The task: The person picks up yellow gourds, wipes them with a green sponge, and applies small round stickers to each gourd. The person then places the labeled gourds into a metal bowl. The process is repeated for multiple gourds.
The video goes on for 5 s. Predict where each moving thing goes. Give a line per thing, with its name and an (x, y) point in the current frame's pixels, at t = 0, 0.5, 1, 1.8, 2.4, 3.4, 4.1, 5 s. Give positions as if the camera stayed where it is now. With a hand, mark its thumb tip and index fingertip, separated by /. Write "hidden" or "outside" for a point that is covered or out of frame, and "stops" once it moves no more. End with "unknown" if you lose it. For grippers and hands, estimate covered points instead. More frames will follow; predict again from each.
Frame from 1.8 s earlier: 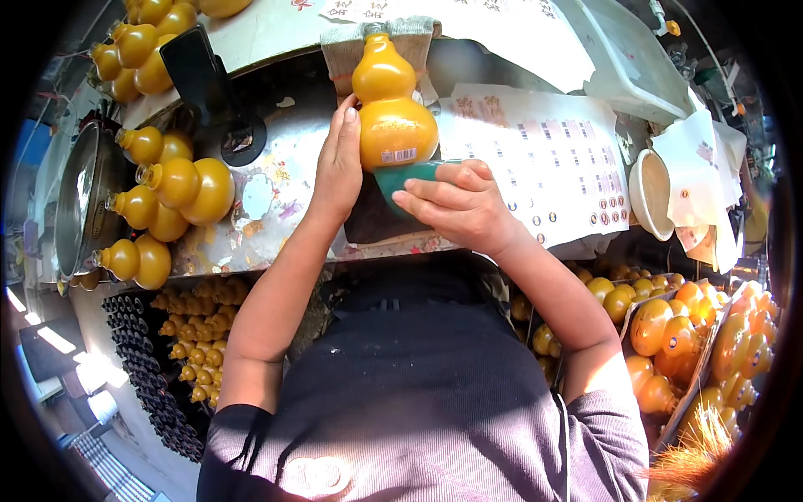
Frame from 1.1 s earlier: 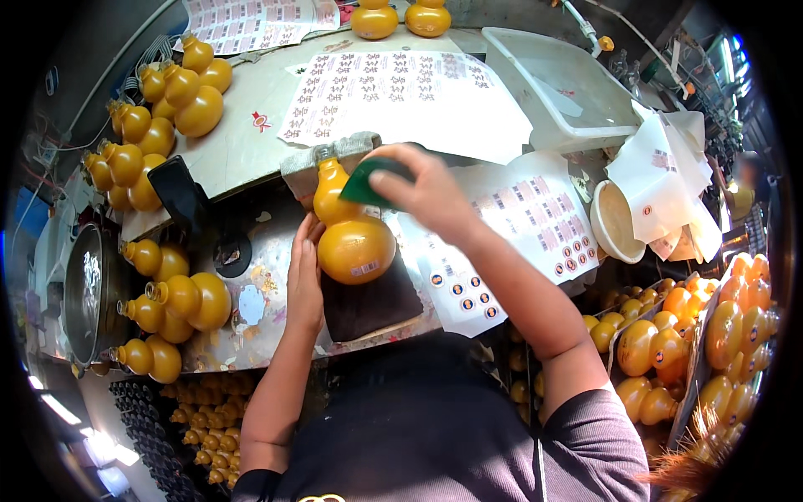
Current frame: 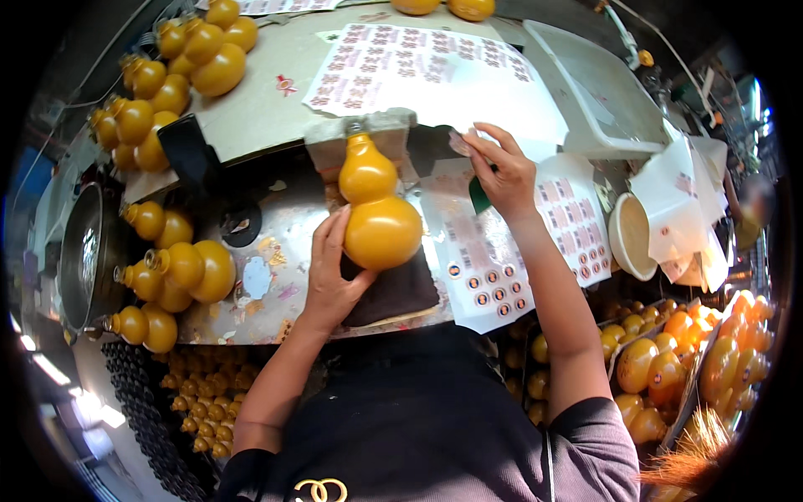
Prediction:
green squeegee sponge: (479, 195) (466, 232) (450, 273) (447, 277) (443, 281) (444, 282) (438, 279) (425, 257)
gold lettering decal: (462, 142) (373, 253) (374, 267) (373, 261) (377, 261) (376, 256) (378, 263) (382, 250)
left hand: (375, 268)/(348, 210) (377, 265)/(351, 204) (361, 259)/(338, 200) (368, 251)/(345, 200) (361, 248)/(341, 198) stops
right hand: (478, 148)/(469, 137) (400, 242)/(394, 224) (399, 224)/(413, 196) (401, 233)/(399, 204) (399, 241)/(400, 202) (402, 241)/(399, 206) (400, 234)/(400, 208) (424, 257)/(437, 252)

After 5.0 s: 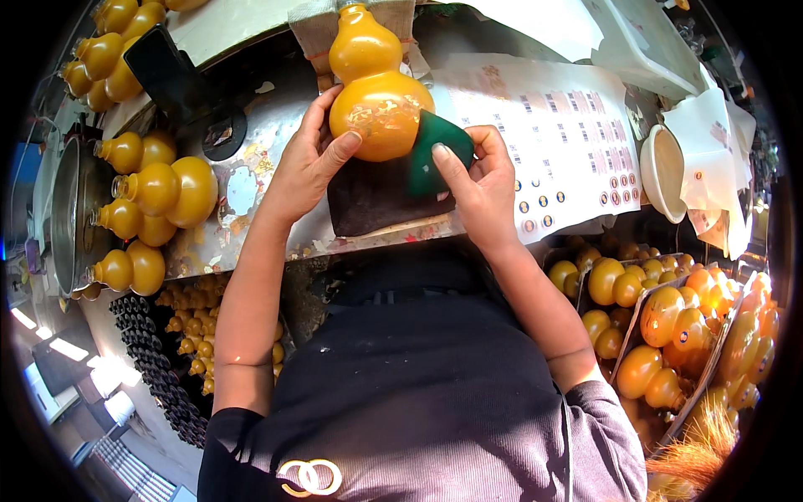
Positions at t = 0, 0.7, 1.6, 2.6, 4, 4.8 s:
green squeegee sponge: (438, 151) (361, 164) (452, 152) (459, 168) (447, 178) (458, 113)
left hand: (362, 131)/(342, 90) (340, 115)/(346, 89) (342, 104)/(346, 86) (332, 110)/(338, 85) (332, 108)/(342, 87) (305, 96)/(316, 77)
right hand: (437, 150)/(453, 147) (369, 195)/(367, 200) (412, 86)/(404, 100) (417, 115)/(406, 91) (415, 102)/(407, 95) (470, 85)/(451, 84)

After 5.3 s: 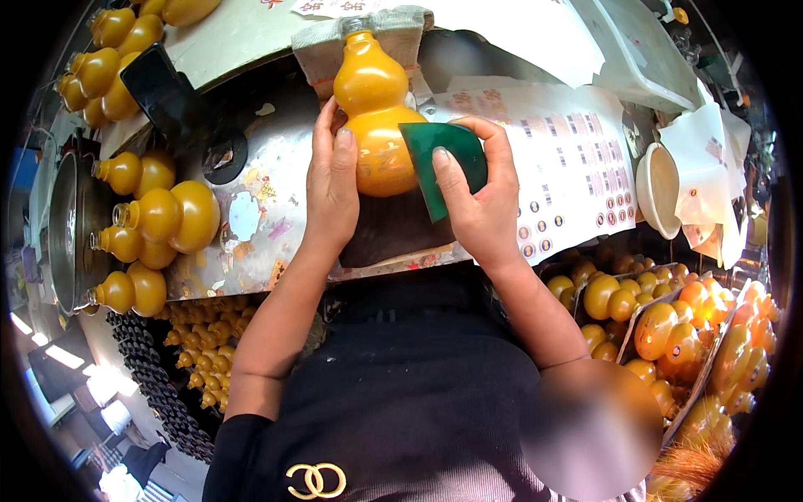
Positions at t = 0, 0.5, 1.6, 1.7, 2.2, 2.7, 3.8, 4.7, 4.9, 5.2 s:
yellow gourd-shaped bottle: (379, 123) (372, 122) (382, 117) (382, 114) (386, 112) (379, 124) (350, 122) (370, 125) (374, 126) (377, 133)
green squeegee sponge: (443, 162) (444, 160) (390, 195) (365, 201) (357, 194) (404, 110) (514, 221) (575, 243) (546, 148) (467, 77)
gold lettering decal: (383, 153) (375, 153) (392, 142) (392, 142) (399, 139) (384, 155) (359, 141) (374, 152) (379, 161) (382, 168)
small round blue sticker: hidden hidden hidden hidden hidden hidden (621, 228) (574, 188) (485, 86) (371, 63)
left hand: (344, 127)/(341, 98) (321, 97)/(359, 91) (363, 86)/(369, 89) (364, 86)/(367, 88) (371, 88)/(367, 89) (351, 88)/(366, 87) (297, 129)/(297, 108) (299, 100)/(307, 85) (346, 79)/(354, 74) (344, 81)/(361, 76)
right hand: (438, 156)/(460, 126) (449, 146)/(465, 119) (394, 206)/(382, 192) (379, 217)/(362, 204) (372, 204)/(355, 185) (394, 111)/(399, 81) (539, 197)/(517, 196) (574, 191)/(571, 190) (498, 98)/(501, 97) (382, 72)/(385, 60)

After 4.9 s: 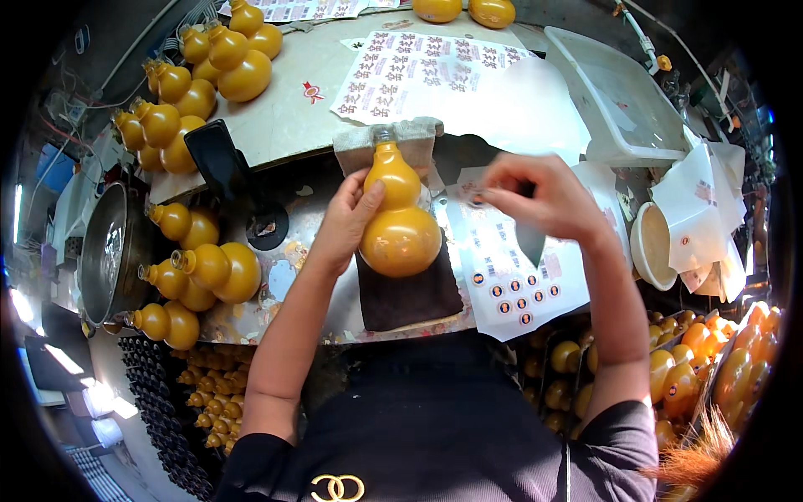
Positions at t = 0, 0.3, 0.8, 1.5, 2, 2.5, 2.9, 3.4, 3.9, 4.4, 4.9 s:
green squeegee sponge: (529, 236) (468, 183) (469, 243) (454, 246) (452, 246) (451, 244) (455, 235) (452, 240) (457, 246) (451, 245) (451, 241)
small round blue sticker: (477, 197) (397, 181) (393, 183) stops
left hand: (377, 179)/(383, 171) (375, 181)/(388, 174) (382, 181)/(386, 172) (383, 187)/(388, 175) (384, 186)/(391, 175) (386, 182)/(392, 175) (380, 178)/(392, 174) (384, 174)/(395, 174) (391, 194)/(393, 176) (383, 174)/(396, 176) (375, 175)/(393, 174)
right hand: (491, 200)/(495, 197) (405, 180)/(407, 168) (419, 179)/(427, 183) (403, 182)/(401, 187) (402, 182)/(400, 187) (399, 183)/(401, 185) (407, 175)/(401, 185) (404, 174)/(402, 185) (403, 188)/(403, 183) (398, 179)/(402, 185) (407, 174)/(401, 183)

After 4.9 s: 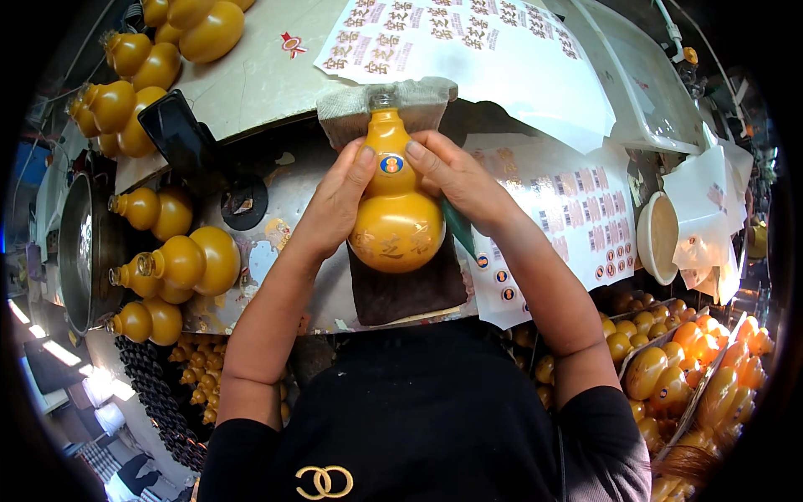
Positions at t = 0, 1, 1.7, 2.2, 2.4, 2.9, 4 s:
yellow gourd-shaped bottle: (394, 201) (395, 199) (397, 194) (395, 192) (393, 195) (387, 197) outside
green squeegee sponge: (458, 226) (423, 145) (403, 184) (449, 150) (429, 132) (439, 172) outside
left hand: (368, 146)/(388, 141) (401, 176)/(391, 142) (376, 181)/(390, 140) (377, 130)/(397, 135) (369, 132)/(393, 132) (358, 138)/(390, 139) (159, 9)/outside
right hand: (408, 146)/(399, 152) (422, 146)/(416, 117) (433, 177)/(414, 170) (446, 153)/(443, 129) (427, 131)/(427, 112) (454, 179)/(436, 165) outside

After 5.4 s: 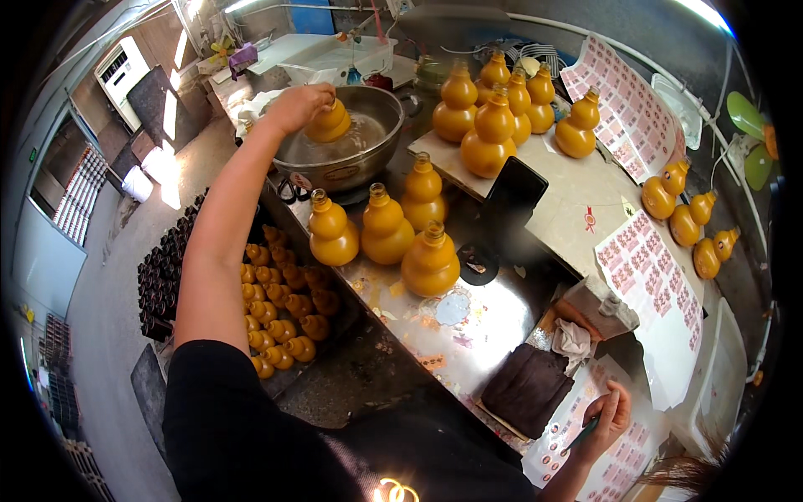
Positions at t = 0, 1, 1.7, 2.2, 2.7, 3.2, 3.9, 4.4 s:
yellow gourd-shaped bottle: (326, 118) (307, 132) (402, 182) (555, 346) (546, 331) stops
green squeegee sponge: (582, 434) (570, 435) (541, 438) (554, 424) (530, 451) (536, 477) (541, 501) (541, 501)
small barcode decal: hidden hidden hidden hidden (615, 460) (600, 471) (582, 482) (582, 485)
left hand: (327, 108)/(328, 102) (322, 116)/(320, 109) (395, 89)/(396, 90) (555, 353)/(580, 302) (531, 372)/(562, 331) (532, 370)/(567, 329) (531, 374)/(565, 330) (534, 375)/(564, 321)
right hand: (617, 393)/(609, 384) (599, 398)/(594, 390) (559, 395)/(572, 377) (561, 376)/(577, 353) (561, 410)/(584, 390) (571, 484)/(587, 465) (571, 488)/(562, 490) (569, 488)/(562, 489)

